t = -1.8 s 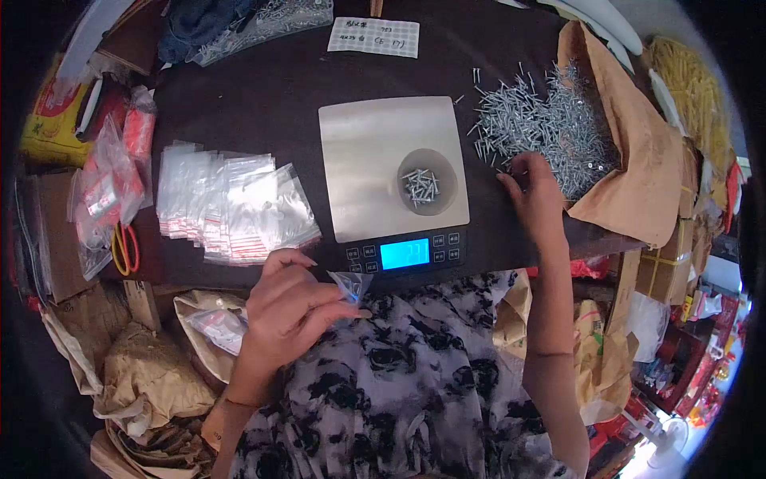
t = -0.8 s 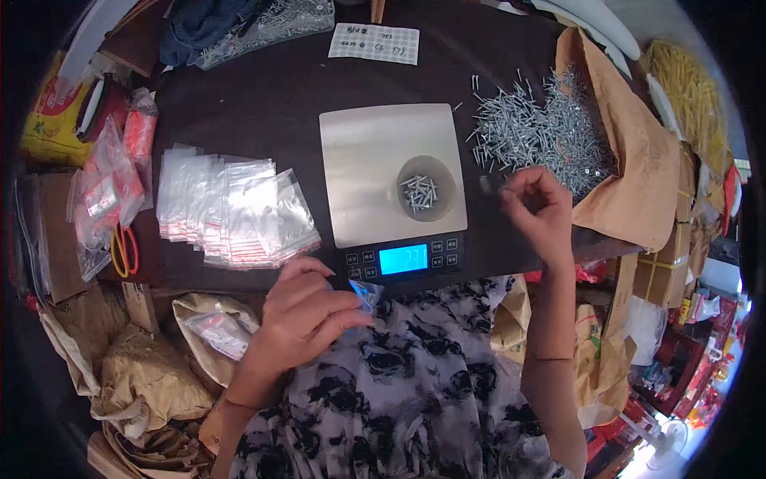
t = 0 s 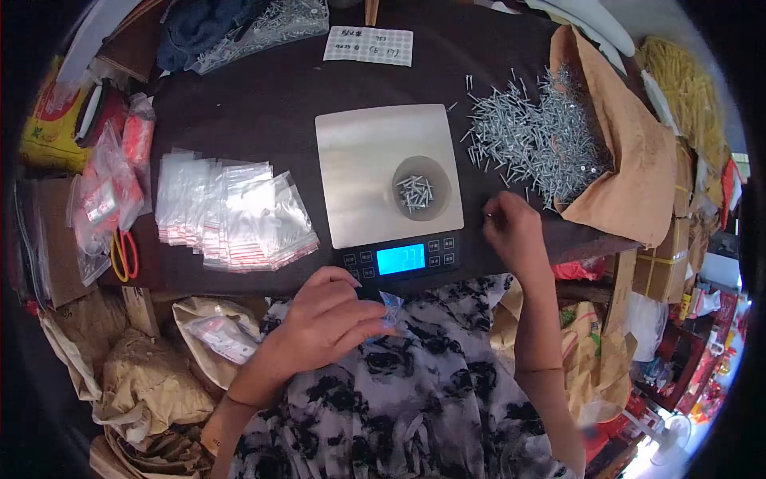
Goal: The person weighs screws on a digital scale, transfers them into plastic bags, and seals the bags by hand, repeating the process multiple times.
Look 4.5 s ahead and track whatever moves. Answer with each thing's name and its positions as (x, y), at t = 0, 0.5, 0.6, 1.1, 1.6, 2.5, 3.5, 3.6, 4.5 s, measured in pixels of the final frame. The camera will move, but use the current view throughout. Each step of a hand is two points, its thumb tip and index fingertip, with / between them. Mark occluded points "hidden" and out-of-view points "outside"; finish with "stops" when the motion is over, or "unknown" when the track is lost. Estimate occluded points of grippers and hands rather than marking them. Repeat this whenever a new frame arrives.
small translucent plastic cup: (421, 188) (421, 188) (421, 188) (421, 188) (441, 241) (426, 201) stops
small clear zip bag: (390, 311) (405, 321) (406, 333) (357, 275) (392, 273) (404, 291) (520, 312) (521, 318) (447, 319)
bunch of silver screws: (414, 193) (414, 193) (414, 193) (414, 193) (438, 233) hidden hidden hidden hidden
left hand: (386, 333)/(381, 313) (403, 339)/(409, 308) (403, 350)/(407, 329) (356, 317)/(340, 312) (391, 296)/(390, 286) (389, 310)/(389, 295) (344, 292)/(334, 281) (349, 295)/(341, 276) (430, 332)/(428, 321)
right hand: (493, 219)/(492, 207) (423, 296)/(420, 283) (422, 328)/(424, 318) (453, 213)/(461, 178) (441, 264)/(423, 220) (432, 289)/(440, 278) (537, 304)/(541, 306) (528, 311)/(538, 311) (452, 332)/(460, 324)

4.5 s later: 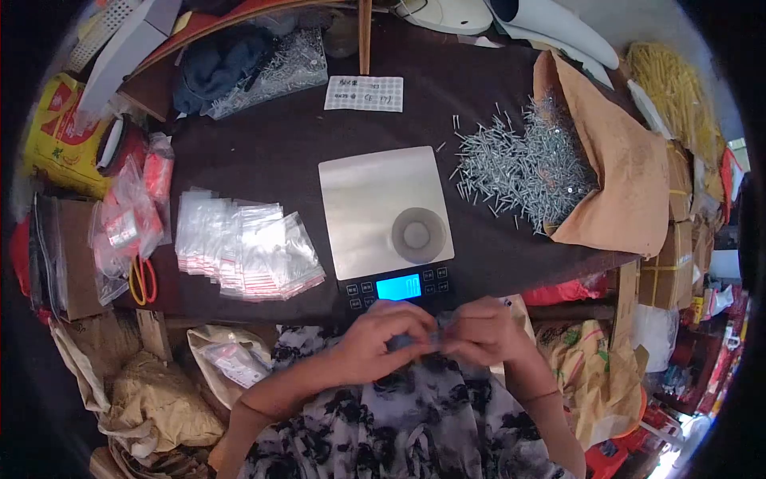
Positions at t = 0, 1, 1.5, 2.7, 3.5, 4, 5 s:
small clear zip bag: hidden hidden (296, 244) (298, 235) (290, 246) (386, 310) (380, 306)
bunch of silver screws: hidden hidden (513, 174) (413, 238) (413, 238) (413, 238) (421, 241)
left hand: (423, 350)/(421, 340) (355, 305)/(347, 294) (341, 297)/(335, 288) (292, 263)/(291, 252) (284, 267)/(288, 257) (375, 330)/(379, 324) (382, 345)/(380, 337)
right hand: (442, 348)/(450, 342) (501, 194)/(496, 163) (508, 177)/(507, 166) (492, 209)/(501, 193) (497, 203)/(496, 194) (411, 325)/(404, 304) (414, 276)/(425, 213)

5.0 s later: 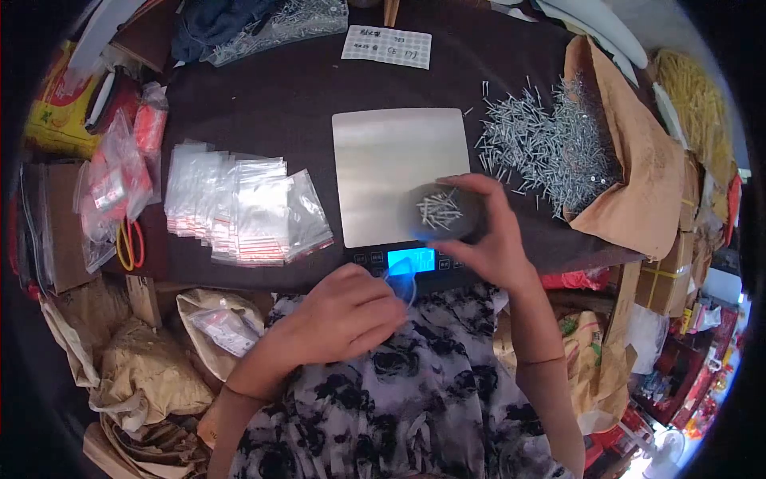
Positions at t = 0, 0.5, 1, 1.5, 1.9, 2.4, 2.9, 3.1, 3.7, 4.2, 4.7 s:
small translucent plastic cup: (443, 213) (453, 266) (434, 212) stops
small clear zip bag: (400, 285) (414, 285) (425, 288) (410, 295) (428, 303) hidden hidden hidden hidden hidden hidden
small clear zip bag: (308, 214) (308, 214) (308, 214) (308, 214) (308, 214) (308, 214) (309, 196) (307, 194) (306, 193) (308, 204) (303, 208)
bunch of silver screws: (439, 211) (446, 269) (416, 291) (425, 297) (431, 302) hidden hidden hidden hidden hidden hidden
bunch of silver screws: hidden hidden hidden hidden hidden hidden hidden (521, 146) (552, 133) (501, 162) (420, 210)
left hand: (394, 327)/(393, 318) (407, 312)/(413, 302) (401, 312)/(410, 300) (414, 319)/(414, 307) (405, 320)/(395, 310) (324, 259)/(326, 247) (301, 251)/(311, 227) (296, 235)/(298, 215) (297, 228)/(292, 213) (308, 233)/(304, 226) (281, 226)/(277, 220)
right hand: (433, 250)/(453, 182) (462, 290)/(440, 241) (452, 286)/(454, 269) (418, 321)/(438, 306) (449, 328)/(471, 315) (517, 223)/(524, 194) (509, 161)/(499, 136) (521, 158)/(517, 134) (547, 125)/(544, 119) (450, 188)/(451, 178) (494, 151)/(483, 150)

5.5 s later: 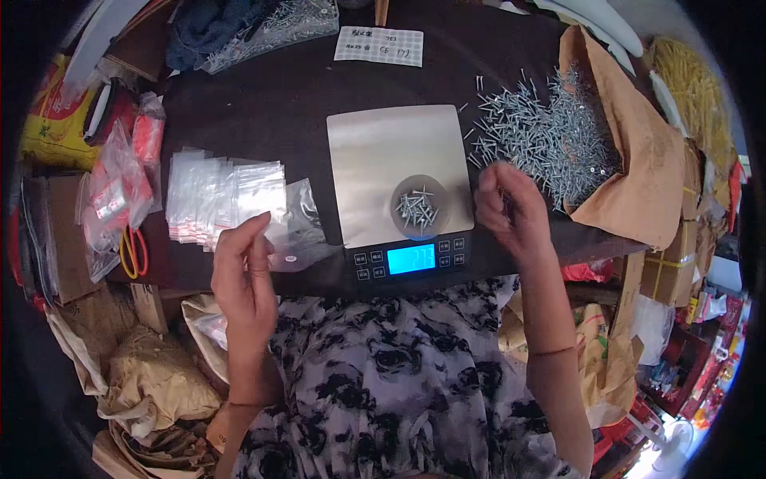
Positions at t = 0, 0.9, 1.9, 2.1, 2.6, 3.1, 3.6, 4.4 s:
small translucent plastic cup: (420, 206) (420, 206) (420, 206) (420, 206) (420, 206) (420, 206) (457, 223) (428, 195)
small clear zip bag: (297, 249) (340, 260) (419, 338) (429, 340) (372, 298) (370, 278) (383, 275) (411, 277)
bunch of silver screws: (416, 208) (416, 208) (416, 208) (416, 208) (416, 208) (416, 208) (460, 221) (401, 283)
left hand: (255, 242)/(261, 217) (305, 262)/(316, 244) (414, 356)/(418, 343) (415, 356)/(402, 349) (363, 317)/(332, 326) (355, 321)/(340, 315) (380, 310)/(376, 301) (386, 308)/(385, 295)
right hand: (505, 162)/(488, 186) (489, 203)/(470, 208) (429, 342)/(427, 332) (439, 338)/(450, 336) (483, 216)/(483, 227) (428, 232)/(442, 177) (451, 264)/(451, 188) (444, 266)/(442, 217)

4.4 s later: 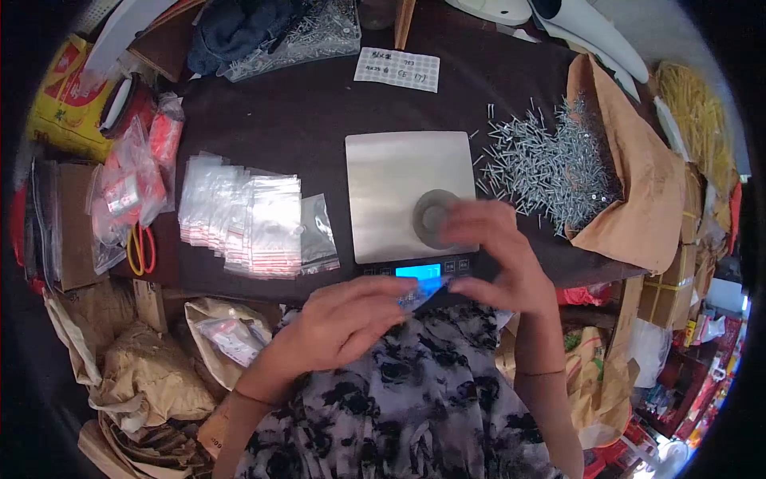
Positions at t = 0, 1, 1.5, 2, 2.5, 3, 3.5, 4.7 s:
small clear zip bag: (420, 293) (395, 320) (382, 310) (380, 218) (380, 218) (375, 219) (332, 264) hidden
bunch of silver screws: (410, 298) (392, 307) (383, 311) (385, 241) (385, 241) (381, 238) (348, 287) hidden
bunch of silver screws: hidden hidden hidden hidden hidden (516, 176) (503, 186) (425, 223)
left hand: (396, 321)/(396, 309) (395, 335)/(397, 321) (365, 324)/(343, 319) (335, 248)/(297, 203) (317, 236)/(295, 203) (351, 221)/(343, 217) (295, 274)/(279, 275) (315, 267)/(314, 248)
right hand: (451, 284)/(452, 239) (417, 329)/(422, 324) (401, 331)/(424, 319) (505, 207)/(511, 164) (513, 197)/(509, 162) (516, 185)/(512, 161) (510, 188)/(501, 169) (494, 290)/(492, 283)

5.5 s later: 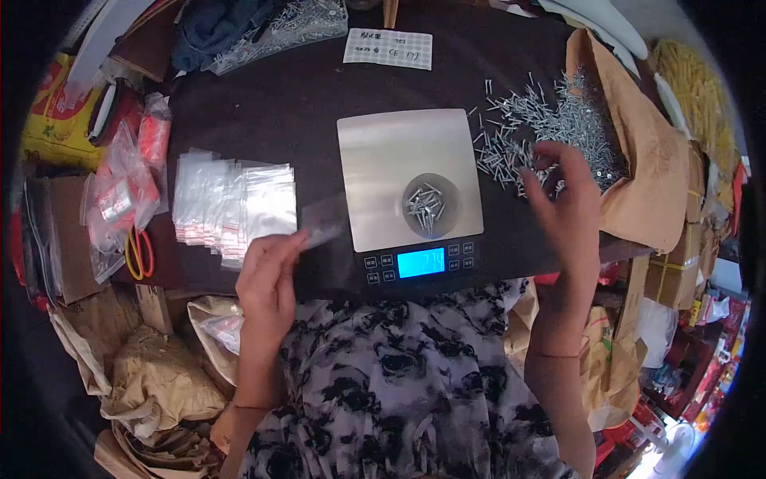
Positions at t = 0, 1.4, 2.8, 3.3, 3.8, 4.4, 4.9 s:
small translucent plastic cup: (431, 205) (456, 254) (447, 196) stops
small clear zip bag: (323, 220) (417, 280) (419, 289) (511, 315) hidden hidden hidden
small clear zip bag: hidden hidden hidden (274, 200) (288, 195) (287, 199) (288, 209)
bunch of silver screws: (424, 206) (463, 254) (417, 289) hidden hidden hidden hidden
bunch of silver screws: hidden hidden hidden hidden hidden (527, 155) (496, 173)
left hand: (294, 251)/(302, 241) (403, 308)/(405, 299) (407, 307)/(401, 296) (316, 262)/(315, 243) (306, 238)/(313, 225) (300, 235)/(297, 226) (268, 230)/(275, 216)
right hand: (529, 173)/(538, 153) (457, 280)/(442, 230) (426, 313)/(452, 299) (514, 301)/(524, 304) (508, 179)/(533, 151) (526, 162)/(527, 148) (504, 180)/(500, 161)

